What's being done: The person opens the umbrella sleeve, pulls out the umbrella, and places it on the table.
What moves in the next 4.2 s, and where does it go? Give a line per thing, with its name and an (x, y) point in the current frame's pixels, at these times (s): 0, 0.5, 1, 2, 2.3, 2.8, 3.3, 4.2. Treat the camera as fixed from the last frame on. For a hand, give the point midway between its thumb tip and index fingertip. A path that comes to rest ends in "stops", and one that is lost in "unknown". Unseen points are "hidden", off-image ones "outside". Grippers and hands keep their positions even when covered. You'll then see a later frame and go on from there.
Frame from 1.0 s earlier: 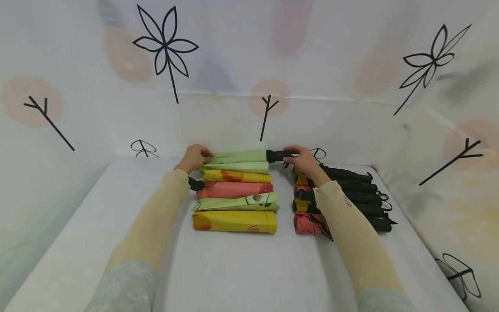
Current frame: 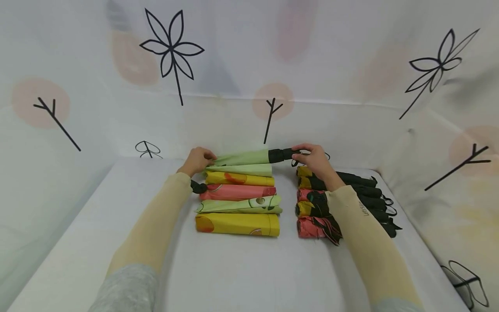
folded black umbrella with pink tip: (278, 156) (279, 155) (282, 155) (290, 155) (293, 155) (300, 154) (308, 152) (323, 152)
right hand: (300, 152) (305, 150) (310, 149) (329, 149) (335, 149) (346, 148) (356, 149) (374, 151)

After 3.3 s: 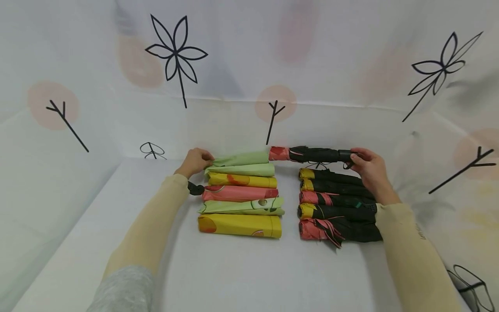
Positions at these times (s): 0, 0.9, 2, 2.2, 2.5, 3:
folded black umbrella with pink tip: (310, 154) (326, 154) (333, 165) (332, 165) (332, 167) (332, 170)
right hand: (358, 152) (377, 154) (377, 161) (376, 163) (376, 168) (376, 170)

